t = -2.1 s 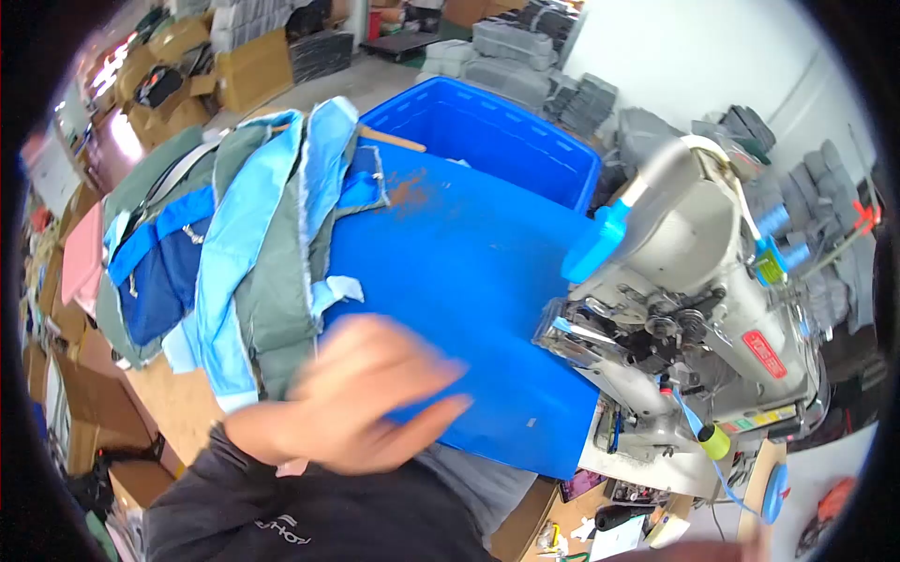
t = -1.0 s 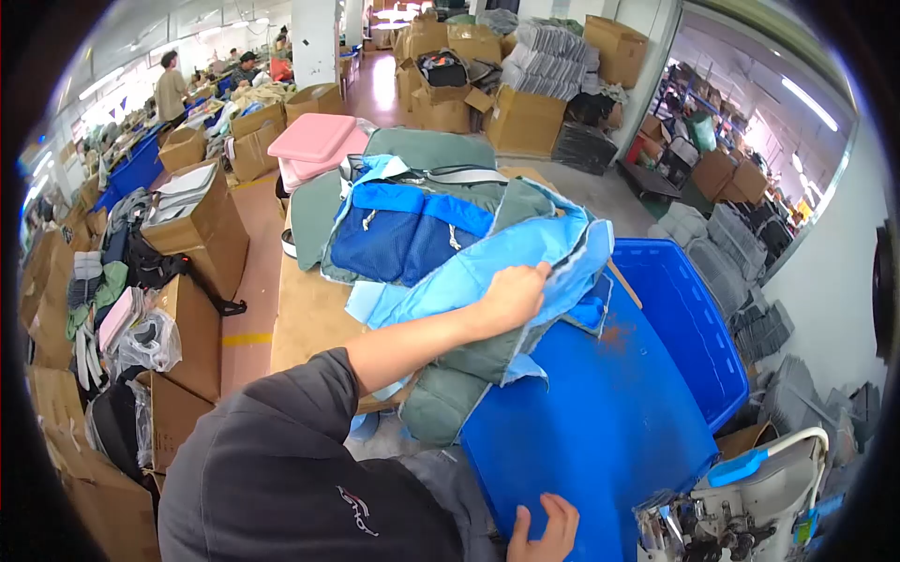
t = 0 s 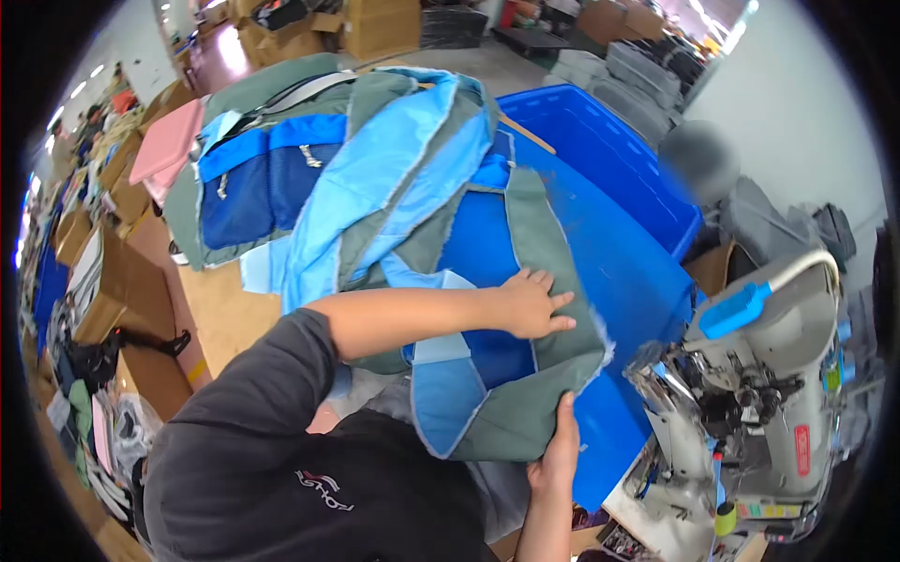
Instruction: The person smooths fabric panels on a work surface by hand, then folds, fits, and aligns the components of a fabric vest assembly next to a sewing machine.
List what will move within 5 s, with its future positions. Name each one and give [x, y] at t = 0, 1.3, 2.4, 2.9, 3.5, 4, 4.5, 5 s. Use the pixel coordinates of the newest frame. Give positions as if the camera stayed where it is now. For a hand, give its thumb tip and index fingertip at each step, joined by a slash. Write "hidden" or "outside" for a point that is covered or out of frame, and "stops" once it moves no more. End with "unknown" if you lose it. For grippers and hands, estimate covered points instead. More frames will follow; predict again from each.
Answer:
long green fabric strip with blue lining: [562, 358] [549, 332] [549, 317] [563, 308] [539, 336] [534, 336] [534, 323] [539, 320]
light blue panel with zipper, pockets and straps: [267, 169] [267, 169] [267, 169] [267, 169] [267, 169] [267, 169] [262, 166] [204, 54]
left hand: [565, 324]/[566, 292] [599, 312]/[612, 278] [619, 266]/[621, 236] [628, 240]/[626, 213] [596, 304]/[612, 267] [567, 293]/[591, 237] [217, 103]/[216, 130] unknown
right hand: [562, 398]/[542, 390] [466, 378]/[510, 340] [444, 407]/[486, 362] [444, 407]/[484, 364] [448, 406]/[488, 361] [444, 413]/[483, 363] stops

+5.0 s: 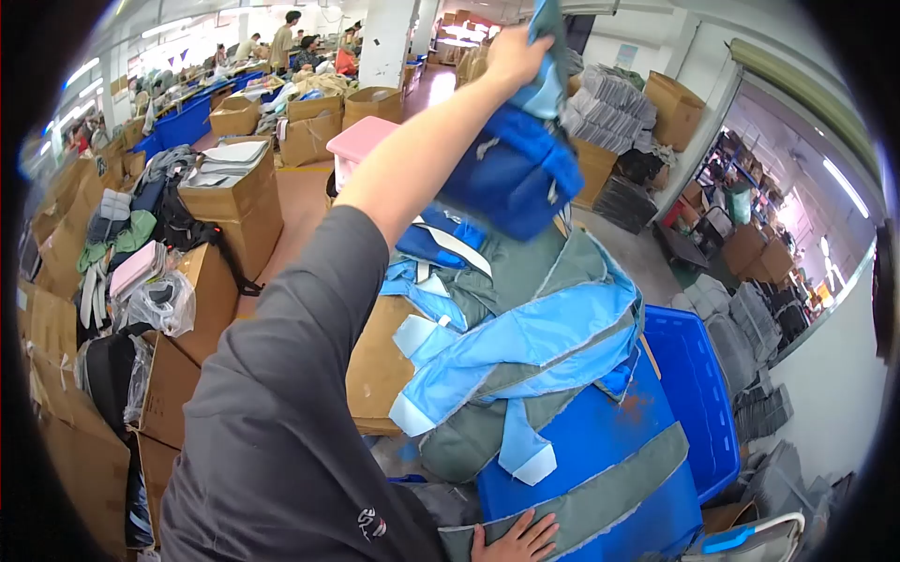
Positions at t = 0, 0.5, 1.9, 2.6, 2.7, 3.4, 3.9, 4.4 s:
long green fabric strip with blue lining: [591, 503] [561, 522] [672, 458] [645, 561] [643, 561] outside [619, 548] [658, 525]
light blue panel with zipper, pockets and straps: [517, 155] [631, 354] [519, 446] [555, 468] [559, 467] [535, 488] [546, 429] [560, 430]
left hand: [553, 43]/[542, 38] [585, 409]/[616, 419] [607, 522]/[609, 518] [653, 552]/[655, 542] [653, 550]/[655, 541] [637, 546]/[649, 536] [598, 543]/[603, 536] [604, 544]/[615, 536]
right hand: [479, 530]/[536, 511] [479, 528]/[533, 514] [591, 529]/[593, 525] outside outside outside outside outside

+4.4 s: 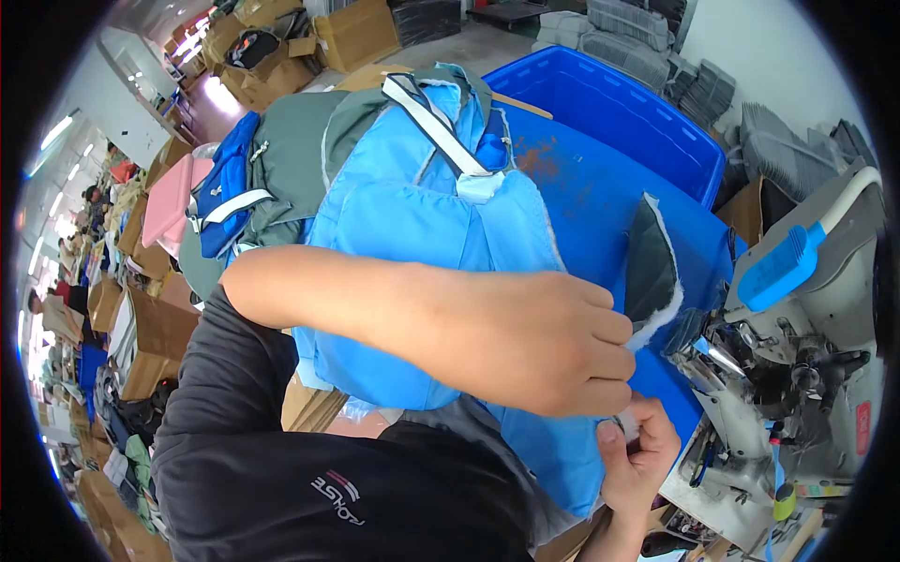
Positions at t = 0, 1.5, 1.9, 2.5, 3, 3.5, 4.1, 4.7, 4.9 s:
long green fabric strip with blue lining: [647, 302] [591, 295] [625, 393] [638, 381] [675, 376] hidden hidden [587, 479] [604, 483]
light blue panel with zipper, pockets and straps: [450, 260] [439, 265] [460, 360] [477, 353] [513, 331] [539, 333] [547, 315] [537, 277] [551, 286]
left hand: [564, 394]/[566, 378] [586, 393]/[553, 370] [593, 365]/[575, 353] [612, 358]/[624, 334] [670, 331]/[664, 305] [703, 304]/[695, 293] [527, 414]/[569, 318] [569, 464]/[634, 427] [615, 452]/[652, 429]
right hand: [597, 421]/[611, 416] [594, 414]/[610, 409] [602, 400]/[625, 410] [618, 398]/[629, 414] [656, 392]/[643, 418] [705, 363]/[680, 372] [705, 356]/[681, 364] [701, 364]/[680, 369] [691, 391]/[678, 381]

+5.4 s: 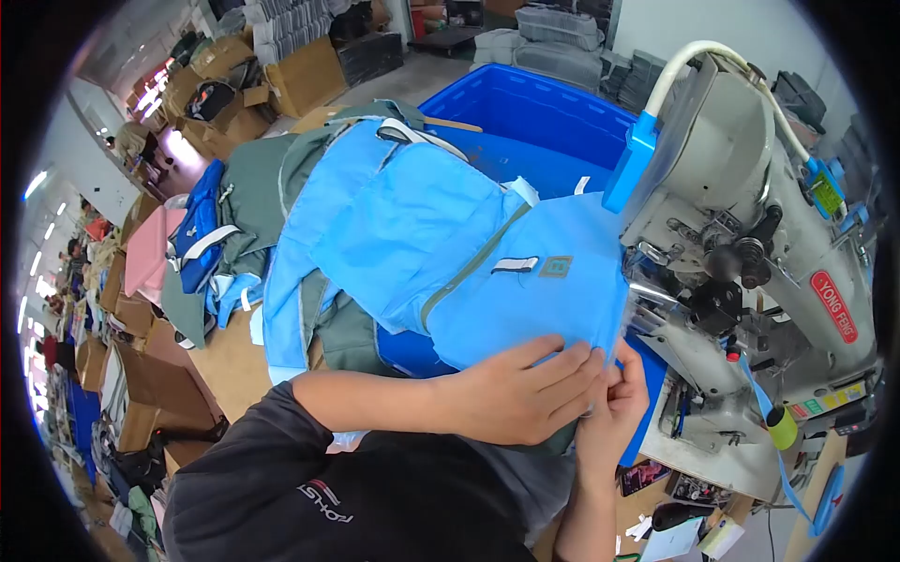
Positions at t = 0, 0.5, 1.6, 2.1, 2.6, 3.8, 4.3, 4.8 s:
long green fabric strip with blue lining: [560, 440] [548, 422] [548, 385] [557, 378] [560, 361] [553, 372] [556, 355] [551, 372]
light blue panel with zipper, pockets and straps: [475, 267] [480, 257] [486, 237] [494, 240] [493, 239] [479, 236] [487, 225] [474, 221]
left hand: [568, 403]/[592, 372] [582, 375]/[609, 344] [585, 325]/[608, 305] [597, 308]/[609, 297] [606, 293]/[611, 289] [572, 309]/[599, 278] [557, 286]/[571, 273] [553, 294]/[602, 283]
right hand: [596, 361]/[601, 338] [606, 339]/[611, 315] [610, 324]/[610, 314] [610, 325]/[613, 308] [615, 324]/[618, 300] [613, 315]/[616, 301] [610, 303]/[611, 311] [608, 307]/[610, 308]

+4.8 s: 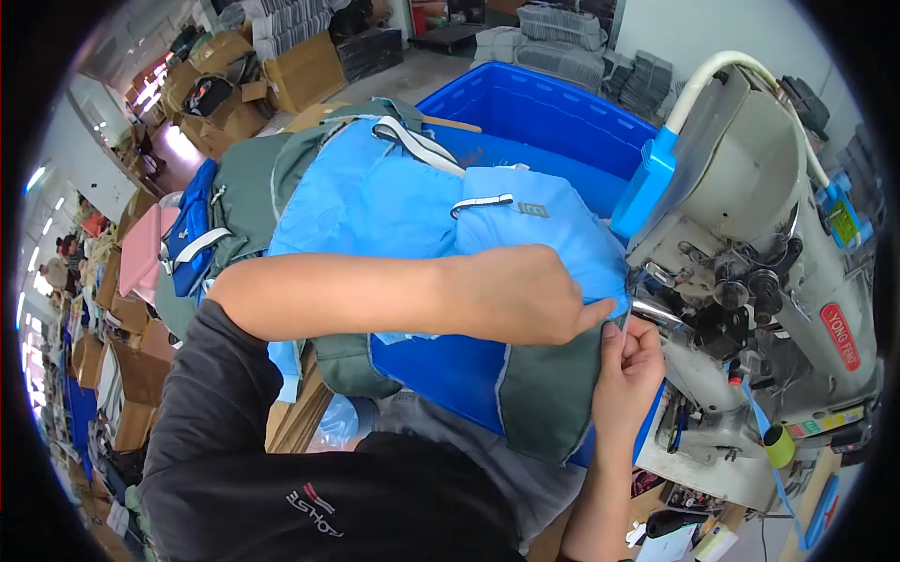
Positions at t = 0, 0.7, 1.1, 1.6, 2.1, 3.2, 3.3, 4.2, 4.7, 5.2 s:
long green fabric strip with blue lining: [548, 391] [543, 411] [562, 443] [568, 452] [570, 450] [562, 444] [562, 443] [566, 407] [568, 425] [611, 383]
light blue panel with zipper, pockets and straps: [471, 232] [448, 259] [457, 287] [458, 296] [459, 295] [470, 309] [469, 311] [466, 306] [464, 325] [472, 341]
left hand: [553, 312]/[605, 302] [577, 334]/[617, 297] [607, 361]/[624, 307] [588, 378]/[608, 327] [596, 368]/[609, 320] [611, 363]/[613, 334] [611, 362]/[611, 333] [507, 397]/[529, 375] [547, 403]/[570, 379] [562, 432]/[585, 416]
right hand: [610, 325]/[612, 325] [616, 324]/[617, 320] [616, 318]/[623, 318] [611, 333]/[617, 328] [614, 340]/[617, 330] [607, 333]/[618, 328] [607, 334]/[618, 331] [599, 371]/[606, 364] [607, 381]/[623, 368] [584, 390]/[588, 389]

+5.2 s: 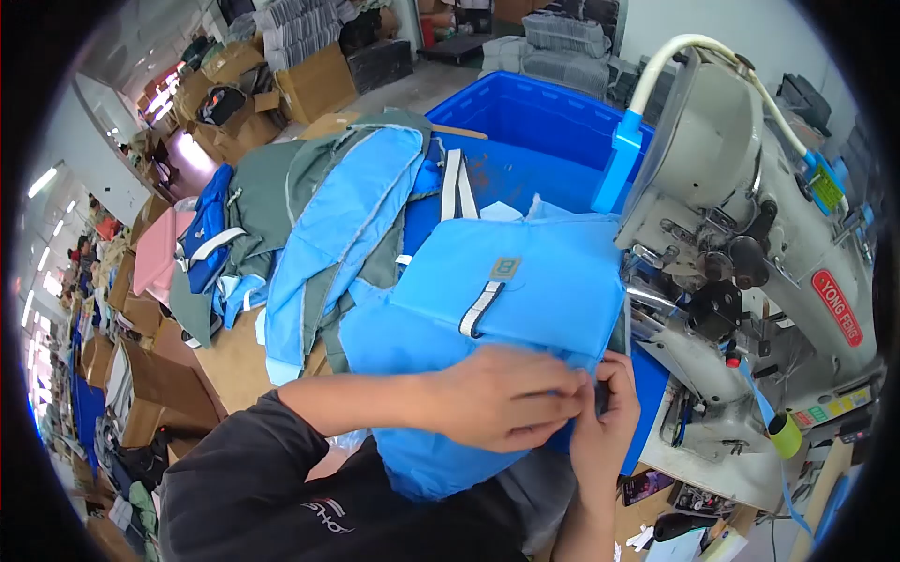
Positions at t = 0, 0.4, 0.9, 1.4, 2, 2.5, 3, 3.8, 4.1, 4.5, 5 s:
long green fabric strip with blue lining: [607, 365] [609, 344] [605, 361] [619, 316] hidden hidden hidden hidden hidden hidden hidden
light blue panel with zipper, pockets and straps: [471, 323] [468, 312] [466, 315] [468, 319] [475, 302] [475, 297] [477, 296] [489, 313] stops
left hand: [558, 411]/[580, 394] [560, 373]/[580, 345] [574, 383]/[578, 344] [564, 379]/[585, 346] [599, 361]/[604, 331] [596, 341]/[597, 322] [611, 338]/[615, 323] outside/[245, 518] outside/[230, 512] [200, 555]/[226, 504] outside/[204, 505]
right hand: [581, 372]/[585, 372] [580, 383]/[578, 401] [552, 417]/[552, 411] [606, 343]/[607, 339] [609, 318]/[616, 307] [600, 329]/[604, 323] [613, 321]/[609, 320] stops

